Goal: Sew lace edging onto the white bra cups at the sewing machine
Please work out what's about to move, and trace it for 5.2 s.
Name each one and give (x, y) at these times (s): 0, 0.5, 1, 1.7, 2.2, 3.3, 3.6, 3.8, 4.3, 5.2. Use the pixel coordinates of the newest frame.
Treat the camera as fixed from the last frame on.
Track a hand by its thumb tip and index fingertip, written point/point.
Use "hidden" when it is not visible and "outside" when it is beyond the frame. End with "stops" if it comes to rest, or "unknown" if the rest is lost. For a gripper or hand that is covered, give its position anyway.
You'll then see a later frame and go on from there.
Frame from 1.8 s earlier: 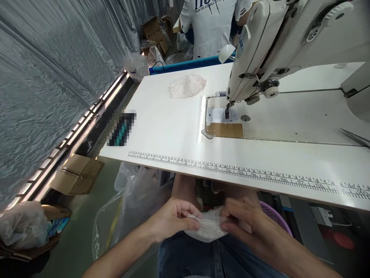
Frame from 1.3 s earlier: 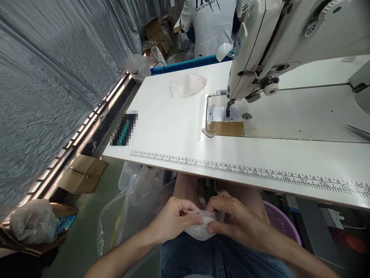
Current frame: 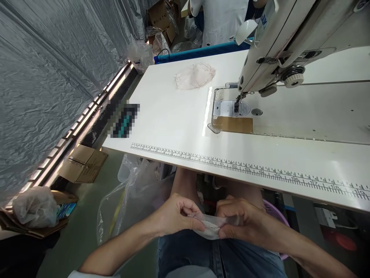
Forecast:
white lace bra cup: (212, 227) (214, 226) (214, 226) (216, 225) (212, 227) (214, 228) (212, 227) (206, 219) (214, 209) (215, 218)
left hand: (211, 232)/(205, 227) (212, 231)/(209, 224) (209, 229)/(212, 214) (214, 225)/(212, 221) (213, 227)/(215, 227) (213, 222)/(213, 227) (210, 215)/(210, 221) (205, 222)/(207, 227) (201, 201)/(210, 202) (193, 201)/(206, 210)
right hand: (214, 231)/(221, 238) (216, 227)/(223, 235) (214, 229)/(226, 236) (218, 226)/(227, 238) (216, 232)/(222, 236) (220, 232)/(225, 241) (220, 229)/(225, 237) (215, 217)/(214, 223) (204, 212)/(200, 204) (222, 215)/(221, 222)

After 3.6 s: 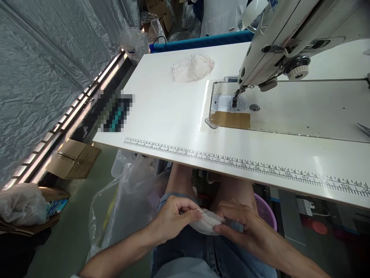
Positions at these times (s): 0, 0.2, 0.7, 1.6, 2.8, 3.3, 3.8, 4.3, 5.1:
white lace bra cup: (207, 222) (202, 214) (210, 205) (210, 213) (208, 217) (209, 218) (211, 219) (211, 221) (209, 222)
left hand: (205, 211)/(205, 216) (201, 218)/(202, 222) (197, 197)/(206, 198) (189, 197)/(202, 206) (194, 217)/(206, 215) (206, 232)/(209, 217) (211, 228)/(207, 220) (207, 222)/(204, 222) (205, 226)/(202, 223)
right hand: (214, 224)/(219, 231) (210, 213)/(209, 218) (200, 208)/(196, 200) (217, 211)/(215, 216) (216, 217)/(213, 221) (215, 217)/(213, 221) (210, 218)/(213, 227) (211, 222)/(215, 228) (209, 220)/(215, 231)

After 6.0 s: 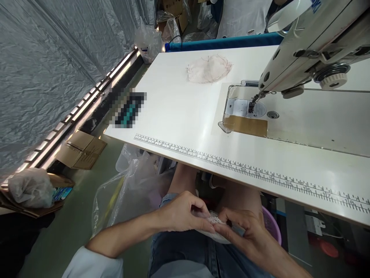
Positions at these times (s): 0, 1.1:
white lace bra cup: (215, 227) (219, 234)
left hand: (220, 234)/(209, 228) (228, 235)/(216, 229)
right hand: (215, 221)/(227, 235) (222, 231)/(237, 244)

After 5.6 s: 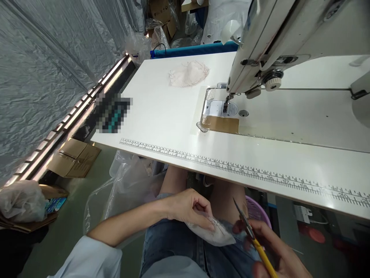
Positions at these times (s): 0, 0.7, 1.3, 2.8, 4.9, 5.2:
white lace bra cup: (215, 232) (209, 231) (215, 236) (210, 232) (186, 210) (186, 208)
scissors with red and yellow handles: (258, 246) (236, 232) (260, 257) (244, 245) (300, 159) (300, 159)
left hand: (219, 235)/(213, 226) (218, 236)/(211, 232) (216, 238)/(213, 231) (216, 237)/(209, 226) (189, 213)/(191, 208) (188, 210)/(189, 210)
right hand: (239, 258)/(236, 223) (213, 233)/(222, 223) (253, 265)/(240, 224) (237, 261)/(246, 254) (242, 203)/(238, 184) (186, 205)/(193, 211)

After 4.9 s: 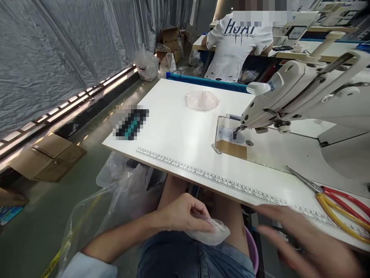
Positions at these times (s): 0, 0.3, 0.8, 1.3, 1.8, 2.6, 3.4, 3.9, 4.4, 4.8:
white lace bra cup: (212, 232) (208, 230) (207, 238) (209, 228) (206, 230) (206, 228) (205, 232) (203, 235) (203, 238) (210, 239)
left hand: (219, 235)/(213, 230) (214, 231)/(211, 231) (217, 235)/(213, 231) (207, 230)/(207, 223) (199, 236)/(206, 233) (197, 236)/(208, 230) (195, 241)/(204, 235) (201, 237)/(205, 234) (194, 243)/(198, 238) (206, 252)/(206, 239)
right hand: (263, 227)/(255, 208) (209, 226)/(213, 233) (212, 224)/(219, 234) (218, 212)/(220, 221) (210, 226)/(214, 234) (212, 227)/(217, 231) (208, 229)/(210, 238) (209, 234)/(208, 239) (211, 232)/(213, 241) (208, 236)/(214, 248)

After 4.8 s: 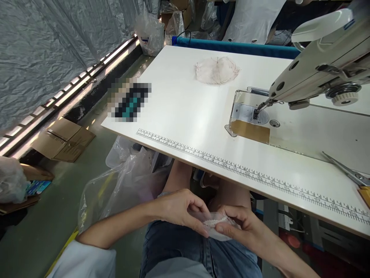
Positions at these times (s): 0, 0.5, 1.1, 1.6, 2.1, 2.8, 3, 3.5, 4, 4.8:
white lace bra cup: (216, 226) (214, 226) (214, 225) (211, 223) (212, 222) (205, 219) (216, 202) (276, 211) (254, 235) (276, 256)
left hand: (212, 239)/(212, 225) (209, 230)/(204, 223) (210, 231)/(207, 224) (209, 228)/(205, 221) (207, 226)/(203, 221) (213, 214)/(209, 204) (218, 190)/(209, 186) (230, 115)/(225, 103) (288, 256)/(257, 232) (311, 264)/(270, 249)
right hand: (215, 223)/(220, 234) (216, 229)/(220, 234) (218, 225)/(220, 231) (217, 224)/(217, 229) (224, 220)/(221, 216) (224, 214)/(225, 218) (246, 208)/(245, 212) (299, 194)/(273, 187) (280, 232)/(266, 228) (323, 262)/(301, 252)

